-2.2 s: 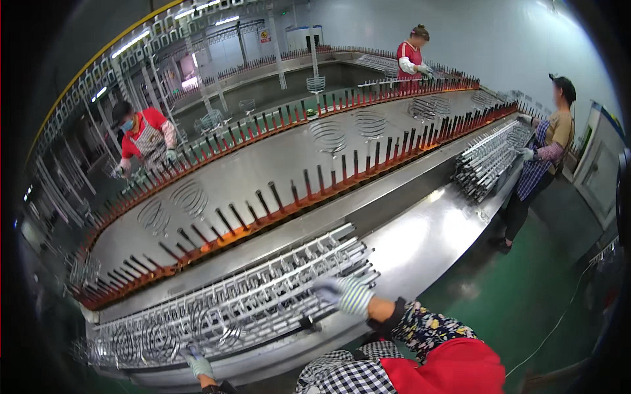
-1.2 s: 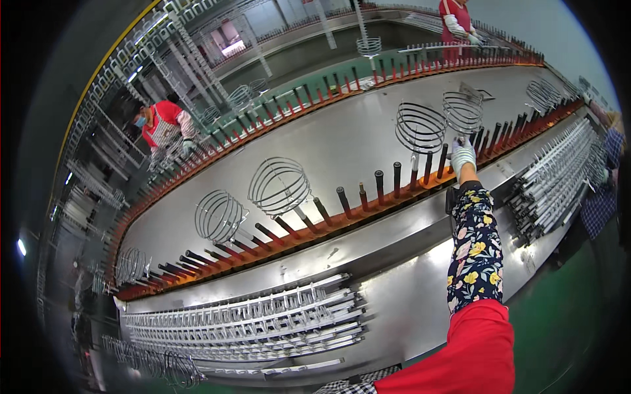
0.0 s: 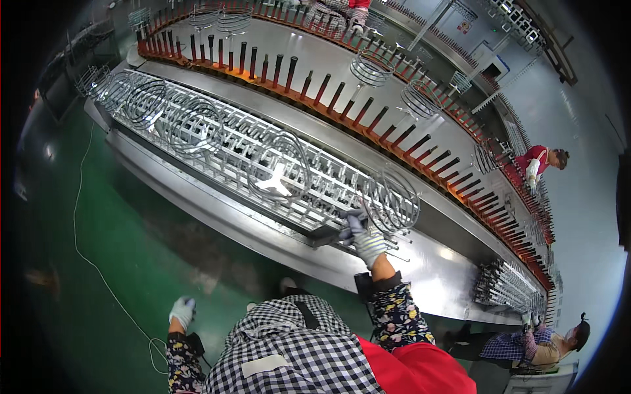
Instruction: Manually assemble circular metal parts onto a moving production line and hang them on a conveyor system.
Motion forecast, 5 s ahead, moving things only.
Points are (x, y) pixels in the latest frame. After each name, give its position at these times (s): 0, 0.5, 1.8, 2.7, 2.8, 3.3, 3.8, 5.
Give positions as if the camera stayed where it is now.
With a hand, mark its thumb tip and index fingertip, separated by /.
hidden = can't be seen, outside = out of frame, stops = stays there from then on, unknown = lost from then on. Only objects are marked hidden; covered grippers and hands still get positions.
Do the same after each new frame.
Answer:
long metal rack bar with pegs: (237, 189) (246, 150) hidden hidden hidden hidden hidden hidden
long metal rack bar with pegs: hidden hidden hidden (202, 136) (199, 125) (185, 120) (193, 132) (180, 152)
left hand: (192, 301)/(192, 301) (210, 138)/(218, 137) unknown
right hand: (350, 217)/(346, 215) (219, 217)/(216, 204) (132, 355)/(134, 356) (182, 151)/(185, 136) (180, 146)/(185, 128) (177, 153)/(188, 137) (184, 145)/(190, 147) (207, 154)/(215, 159)

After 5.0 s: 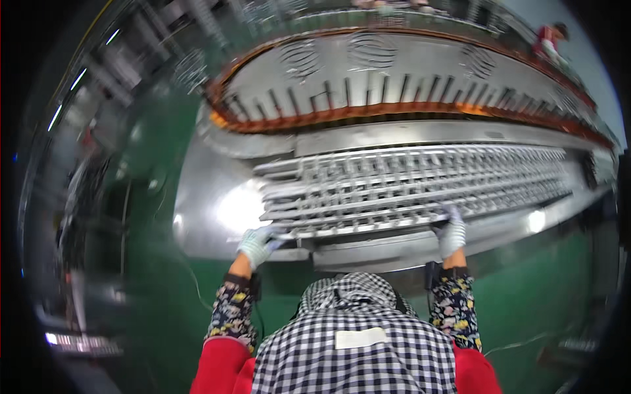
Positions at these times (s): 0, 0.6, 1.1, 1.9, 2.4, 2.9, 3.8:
long metal rack bar with pegs: (394, 223) (417, 235) (429, 235) (457, 224) stops
round wire ring basket: hidden (544, 76) (544, 76) (535, 70) (537, 224) (572, 238) (275, 224)
left hand: (281, 242)/(281, 231) (284, 245)/(281, 242) (259, 251)/(243, 244) (407, 207)/(402, 191) (491, 227)/(495, 221) (509, 242)/(510, 239) (327, 243)/(310, 228)
right hand: (444, 208)/(440, 207) (464, 214)/(459, 223) (520, 128)/(515, 135) (516, 106)/(511, 108) (485, 257)/(481, 255) (505, 266)/(501, 266) (440, 292)/(438, 279)

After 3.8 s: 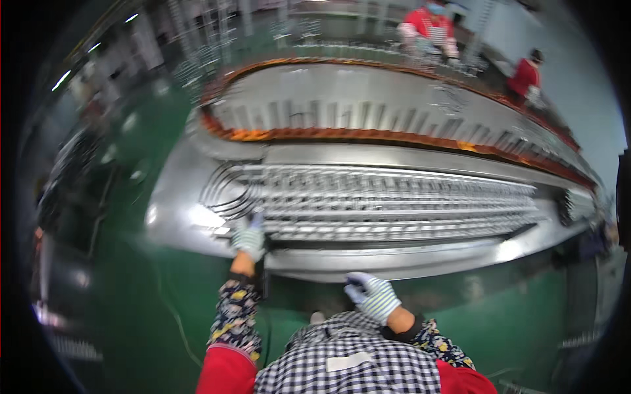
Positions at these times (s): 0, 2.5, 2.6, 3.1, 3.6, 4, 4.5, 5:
long metal rack bar with pegs: (375, 235) (360, 243) (354, 239) (392, 244) (414, 242) (521, 247) stops
round wire ring basket: (229, 192) (273, 187) (277, 194) (281, 192) (437, 218) stops
round wire ring basket: hidden (439, 178) (396, 190) (370, 193) (342, 215) stops
round wire ring basket: hidden hidden hidden hidden hidden (569, 156) (569, 156) (553, 146)
left hand: (270, 230)/(261, 214) (270, 228)/(259, 222) (284, 222)/(273, 216) (288, 222)/(279, 222) (330, 282)/(330, 271) (527, 284)/(522, 267) (555, 198)/(550, 188) (542, 170)/(536, 159)
right hand: (354, 286)/(356, 275) (403, 218)/(398, 214) (359, 219)/(358, 218) (350, 240)/(352, 233) (456, 337)/(457, 336) (469, 348)/(468, 346) (513, 329)/(513, 328) (523, 321)/(521, 322)

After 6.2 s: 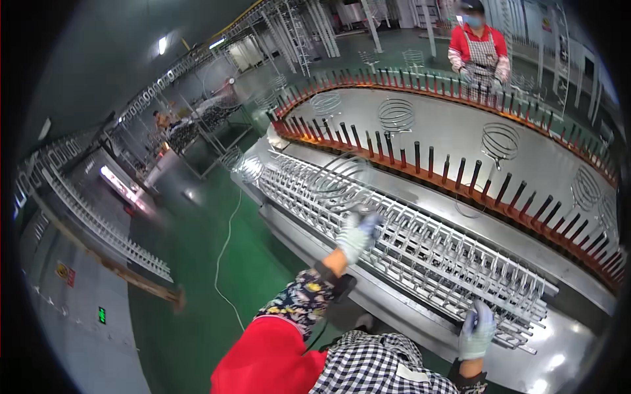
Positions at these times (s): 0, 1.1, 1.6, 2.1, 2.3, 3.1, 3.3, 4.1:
long metal rack bar with pegs: (385, 276) (380, 266) (346, 251) (369, 247) (364, 243) (399, 270) (397, 281) (396, 291)
round wire ring basket: (342, 182) (304, 185) (271, 182) (319, 187) (317, 192) (316, 204) stops
round wire ring basket: (586, 187) (586, 187) (519, 135) (363, 210) (357, 215) hidden hidden (386, 249)
left hand: (375, 208)/(375, 207) (304, 211)/(300, 209) (282, 216)/(281, 214) (331, 213)/(331, 209) (323, 214)/(324, 211) (358, 245)/(356, 243) (364, 249)/(360, 245) (352, 249)/(347, 247)
right hand: (472, 316)/(477, 307) (514, 215)/(517, 210) (496, 153)/(499, 153) (365, 230)/(367, 232) (357, 242)/(362, 243) (541, 262)/(545, 256) (584, 252)/(586, 250) (619, 234)/(619, 230)

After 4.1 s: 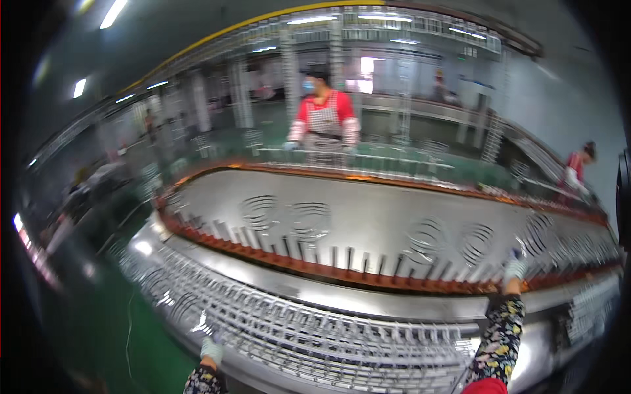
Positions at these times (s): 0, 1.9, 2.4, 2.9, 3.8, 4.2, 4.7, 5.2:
long metal rack bar with pegs: (281, 369) (298, 370) (343, 380) (316, 377) (306, 367) (339, 373) (350, 386) (350, 386)
round wire ring basket: (537, 234) hidden hidden (267, 346) (270, 342) (282, 353) (299, 368) (321, 385)
round wire ring basket: hidden (566, 246) (548, 239) (557, 240) (359, 351) (388, 384) stops
round wire ring basket: hidden hidden hidden hidden hidden (592, 257) (592, 257) (570, 292)
left hand: (220, 339)/(216, 337) (264, 358)/(259, 347) (271, 357)/(260, 357) (267, 359)/(260, 351) (296, 350)/(291, 341) (249, 340)/(241, 329) outside outside
right hand: (511, 251)/(511, 248) (421, 382)/(421, 374) (521, 269)/(526, 263) (526, 258)/(525, 252) (357, 369)/(359, 358) (442, 386)/(439, 376) (529, 276)/(530, 271) (546, 245)/(547, 239)

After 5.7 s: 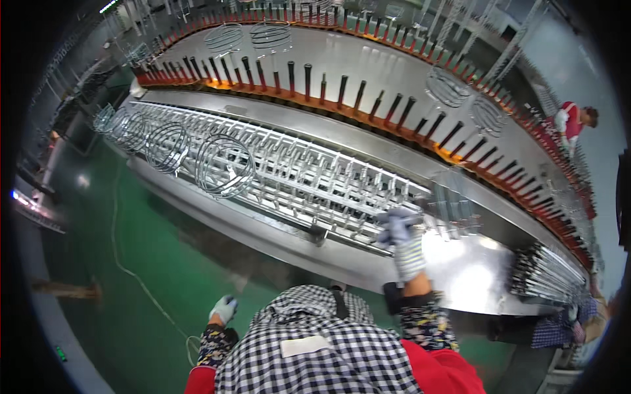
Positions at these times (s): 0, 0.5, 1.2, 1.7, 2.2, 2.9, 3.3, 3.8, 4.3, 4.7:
long metal rack bar with pegs: (256, 207) (256, 207) (214, 189) hidden hidden hidden hidden hidden hidden hidden
long metal rack bar with pegs: hidden hidden hidden hidden hidden hidden (226, 150) (215, 151) (193, 152) (189, 139)
round wire ring basket: (104, 120) (104, 120) (73, 121) hidden hidden hidden hidden hidden hidden hidden
round wire ring basket: (120, 126) (120, 126) (86, 120) hidden hidden hidden hidden hidden hidden hidden
round wire ring basket: (135, 133) (135, 133) (112, 126) hidden hidden hidden hidden hidden hidden hidden
round wire ring basket: (168, 148) (168, 148) (181, 161) hidden hidden hidden hidden hidden hidden hidden
round wire ring basket: (225, 165) (225, 165) (294, 202) (65, 317) hidden hidden hidden hidden hidden hidden
round wire ring basket: (454, 205) (353, 189) (417, 245) (101, 350) (124, 393) hidden hidden hidden hidden hidden
left hand: (233, 302)/(231, 297) (201, 273)/(202, 271) (184, 157)/(211, 142) (76, 305)/(77, 290) unknown
right hand: (395, 212)/(391, 208) (336, 221)/(341, 212) (375, 250)/(389, 238) (222, 300)/(224, 284) (151, 344)/(151, 341) (163, 342)/(161, 337) (192, 200)/(195, 191) (221, 161)/(230, 143) (204, 176)/(218, 169) (239, 140)/(240, 135)

